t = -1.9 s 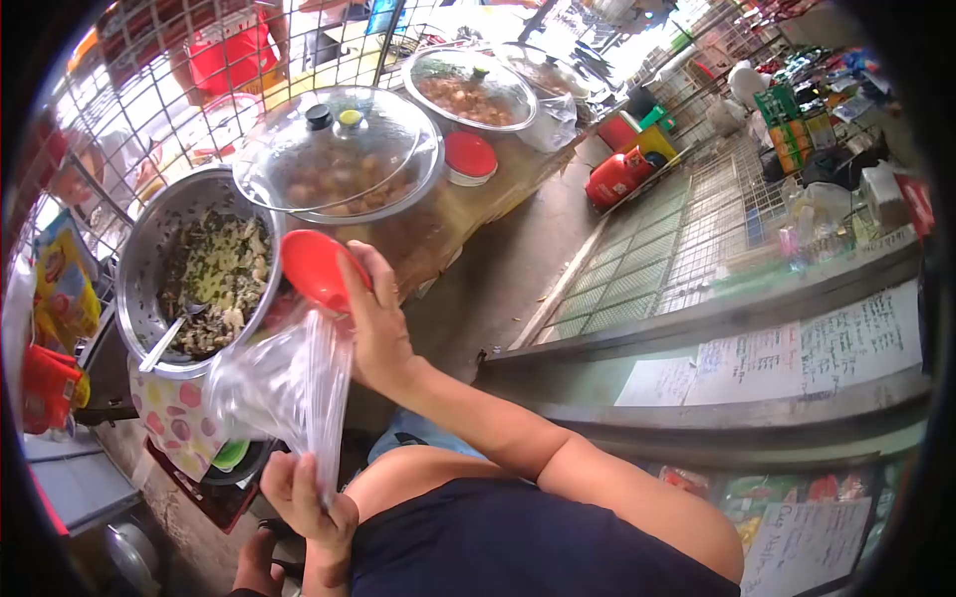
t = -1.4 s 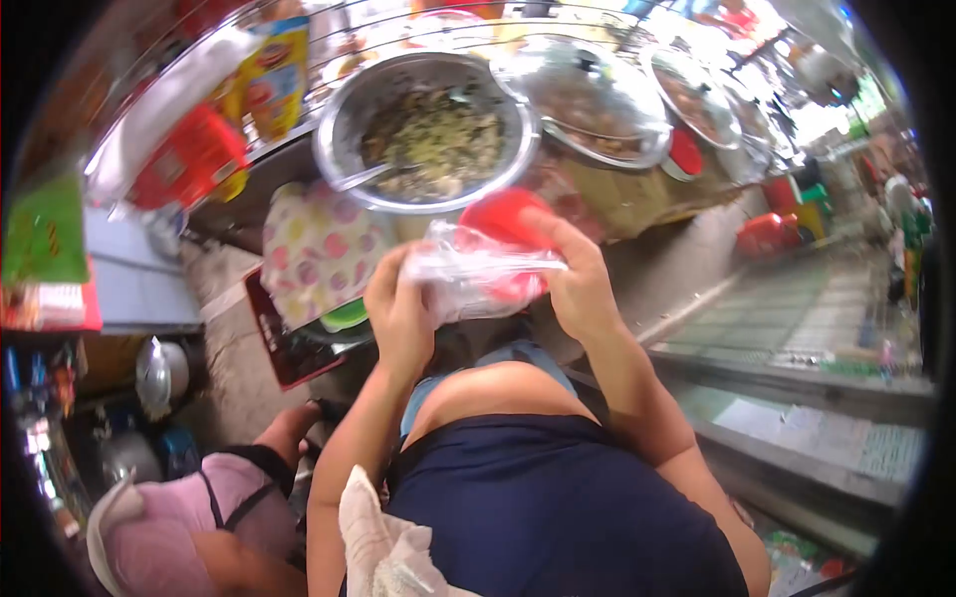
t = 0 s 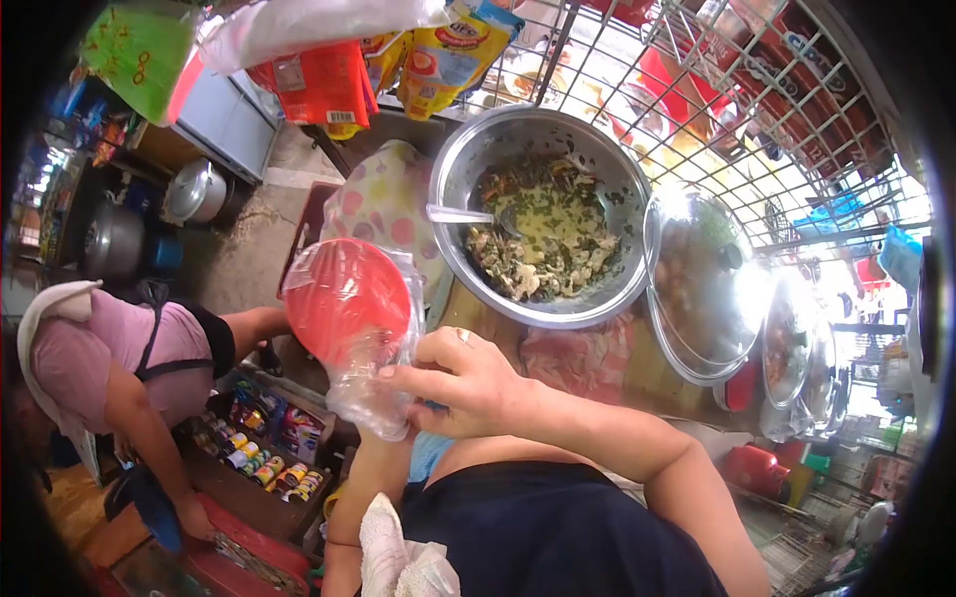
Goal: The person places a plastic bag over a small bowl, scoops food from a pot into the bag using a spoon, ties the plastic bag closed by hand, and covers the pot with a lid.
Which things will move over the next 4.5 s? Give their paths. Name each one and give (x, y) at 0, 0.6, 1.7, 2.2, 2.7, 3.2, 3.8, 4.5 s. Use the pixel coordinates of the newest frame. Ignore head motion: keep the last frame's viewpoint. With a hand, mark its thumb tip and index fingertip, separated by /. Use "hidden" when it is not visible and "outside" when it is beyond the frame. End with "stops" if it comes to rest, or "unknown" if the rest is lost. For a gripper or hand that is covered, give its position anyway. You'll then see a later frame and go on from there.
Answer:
small red bowl: (347, 298) (290, 242) (347, 257) (348, 263) (349, 264) (364, 231) (388, 189) (495, 204)
clear plastic bag: (358, 340) (284, 266) (334, 280) (332, 285) (328, 283) (341, 257) (362, 216) (462, 225)
metal serving spoon: (475, 218) hidden (560, 272) (592, 249) (585, 272) (532, 229) (578, 226) (610, 192)
left hand: (357, 335)/(366, 309) (270, 243)/(285, 227) (332, 242)/(355, 227) (328, 251)/(354, 234) (319, 255)/(341, 238) (308, 244)/(339, 228) (336, 185)/(386, 176) (458, 175)/(498, 164)
right hand: (415, 390)/(400, 371) (482, 214)/(476, 206) (603, 321)/(590, 288) (598, 286)/(604, 279) (605, 299)/(593, 292) (548, 242)/(546, 232) (607, 256)/(606, 243) (650, 237)/(645, 220)

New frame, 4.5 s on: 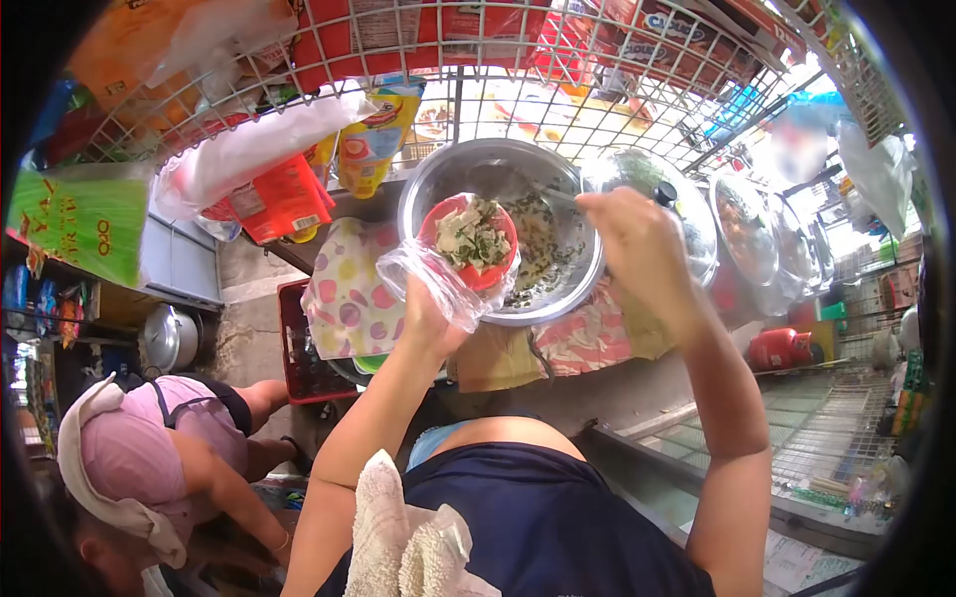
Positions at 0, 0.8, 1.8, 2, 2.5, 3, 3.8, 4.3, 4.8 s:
small red bowl: (469, 245) (392, 256) (385, 259) (392, 259) (408, 255) (425, 250) (484, 249) (424, 267) (411, 276)
clear plastic bag: (451, 272) (383, 285) (377, 286) (382, 286) (397, 283) (415, 279) (467, 274) (416, 293) (404, 303)
metal serving spoon: (550, 194) (538, 248) (512, 244) (496, 241) (489, 244) (536, 217) (541, 210) (475, 218) (534, 189)
left hand: (431, 235)/(456, 212) (342, 268)/(388, 244) (336, 265)/(374, 242) (341, 266)/(380, 242) unknown
right hand: (596, 218)/(587, 206) (569, 251)/(566, 247) (538, 254)/(538, 257) (513, 251)/(514, 249) (508, 248)/(504, 243) (573, 232)/(568, 224) (592, 244)/(577, 230) (517, 228)/(506, 225) (565, 204)/(560, 199)

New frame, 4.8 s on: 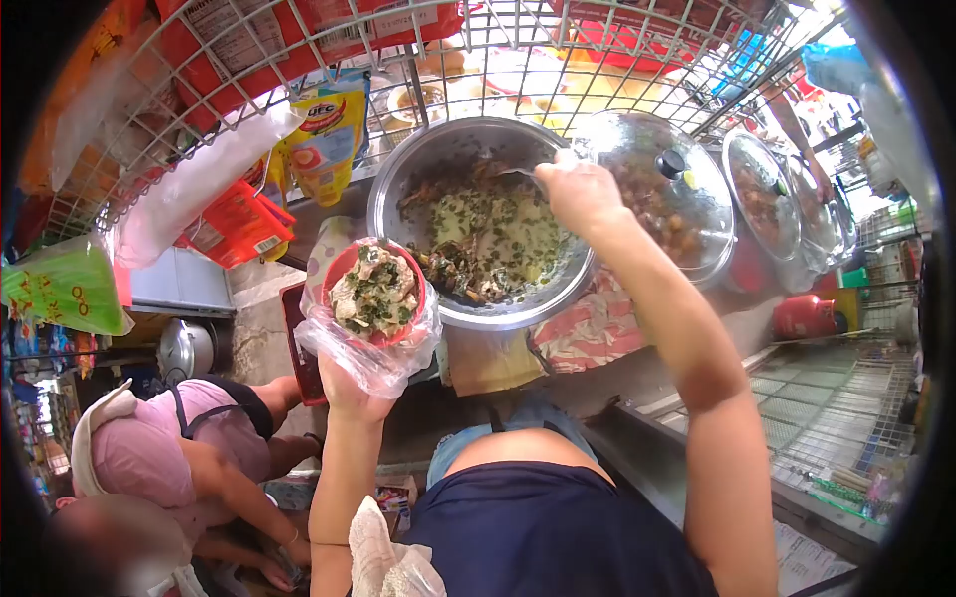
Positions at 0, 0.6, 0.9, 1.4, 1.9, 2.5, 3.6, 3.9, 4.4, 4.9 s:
small red bowl: (375, 293) (375, 293) (380, 284) (388, 268) (405, 257) (368, 270) (427, 245) (435, 243) (442, 243) (453, 249)
clear plastic bag: (370, 322) (368, 321) (368, 315) (385, 299) (398, 284) (360, 306) (412, 276) (422, 272) (422, 269) (433, 269)
metal serving spoon: (515, 172) (479, 178) (522, 184) (493, 201) (492, 171) (496, 240) (503, 216) (486, 210) (507, 170) (535, 163)
left hand: (319, 309)/(361, 275) (313, 308)/(360, 271) (321, 297)/(371, 263) (346, 274)/(383, 243) (357, 258)/(400, 229) (314, 282)/(358, 246) (381, 236)/(424, 209) (387, 234)/(435, 210) (391, 230)/(436, 211) (398, 232)/(451, 216)
right hand: (553, 186)/(547, 180) (543, 202)/(527, 197) (561, 197)/(553, 193) (520, 218)/(519, 208) (539, 193)/(532, 184) (518, 242)/(509, 238) (571, 227)/(555, 214) (558, 234)/(546, 222) (575, 192)/(562, 180) (582, 194)/(566, 178)

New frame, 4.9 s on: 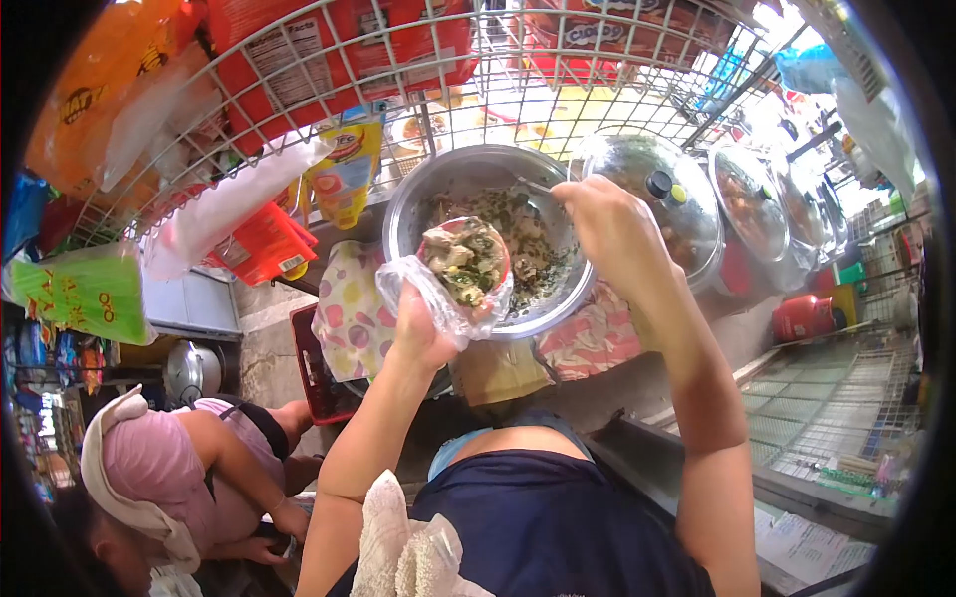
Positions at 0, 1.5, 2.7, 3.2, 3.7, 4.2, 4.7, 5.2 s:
small red bowl: (465, 266) (446, 263) (503, 244) (537, 272) (557, 270) (556, 346) hidden hidden
clear plastic bag: (447, 284) (430, 288) (501, 270) (540, 290) (556, 281) (553, 321) (519, 368) (526, 362)
metal serving spoon: (535, 187) (480, 222) (602, 278) stops
left hand: (414, 251)/(461, 236) (406, 250)/(434, 232) (446, 255)/(497, 229) (487, 282)/(524, 254) (513, 292)/(540, 263) (550, 373)/(542, 275) (500, 385)/(502, 358) (499, 367)/(486, 367)
right hand: (576, 212)/(562, 199) (562, 243)/(536, 221) (555, 348)/(556, 336) (556, 322)/(564, 277) (579, 303)/(580, 266) (585, 357)/(579, 294) (538, 377)/(531, 343) (555, 357)/(560, 356)

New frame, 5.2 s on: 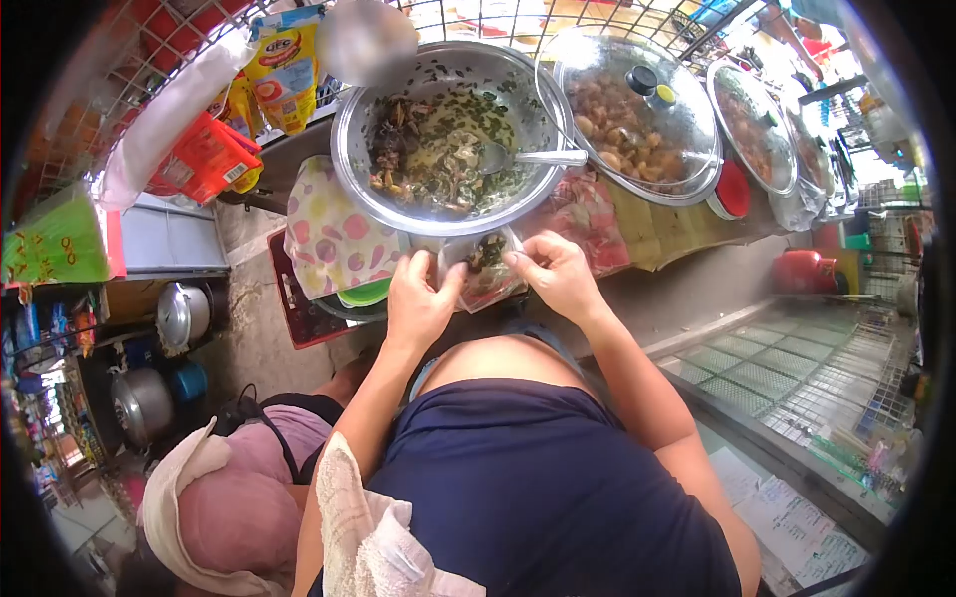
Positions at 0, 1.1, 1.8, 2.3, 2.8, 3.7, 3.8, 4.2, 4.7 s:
clear plastic bag: (481, 264) (450, 253) (441, 254) (440, 251) (439, 251) (437, 249) stops
metal serving spoon: (532, 157) (520, 157) (499, 82) (481, 129) (476, 118) (490, 137) (481, 138) (467, 147) (509, 107)
left hand: (451, 269)/(438, 270) (382, 239)/(407, 209) (369, 243)/(404, 211) (364, 242)/(404, 208) (334, 241)/(400, 207) (320, 249)/(397, 206) (318, 248)/(398, 205) (317, 244)/(394, 200) (319, 243)/(390, 202)
right hand: (513, 259)/(522, 260) (544, 167)/(543, 159) (517, 105)/(514, 98) (483, 139)/(477, 133) (509, 142)/(498, 131) (492, 147)/(491, 139) (482, 149)/(478, 141) (503, 177)/(489, 165) (517, 130)/(516, 121)

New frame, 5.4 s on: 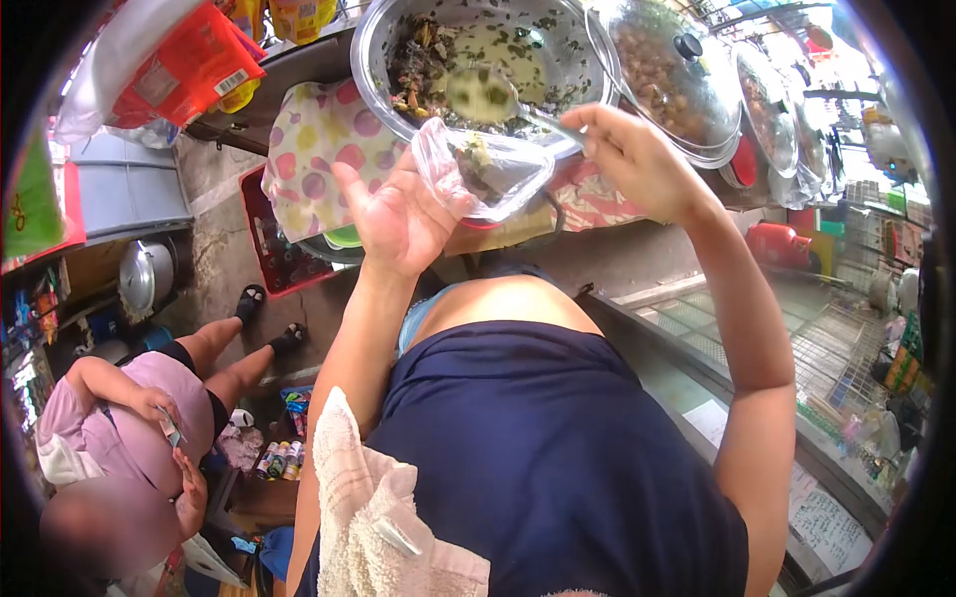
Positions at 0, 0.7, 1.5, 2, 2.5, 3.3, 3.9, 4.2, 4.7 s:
metal serving spoon: (523, 109) (494, 58) (541, 41) (502, 60) (537, 51) (525, 127) (557, 115) (556, 123) (525, 162)
right hand: (596, 140)/(571, 120) (526, 81)/(512, 70) (555, 74)/(553, 66) (557, 93)/(537, 75) (578, 79)/(567, 61) (601, 142)/(578, 121) (596, 122)/(584, 118) (609, 124)/(593, 119) (618, 168)/(593, 143)

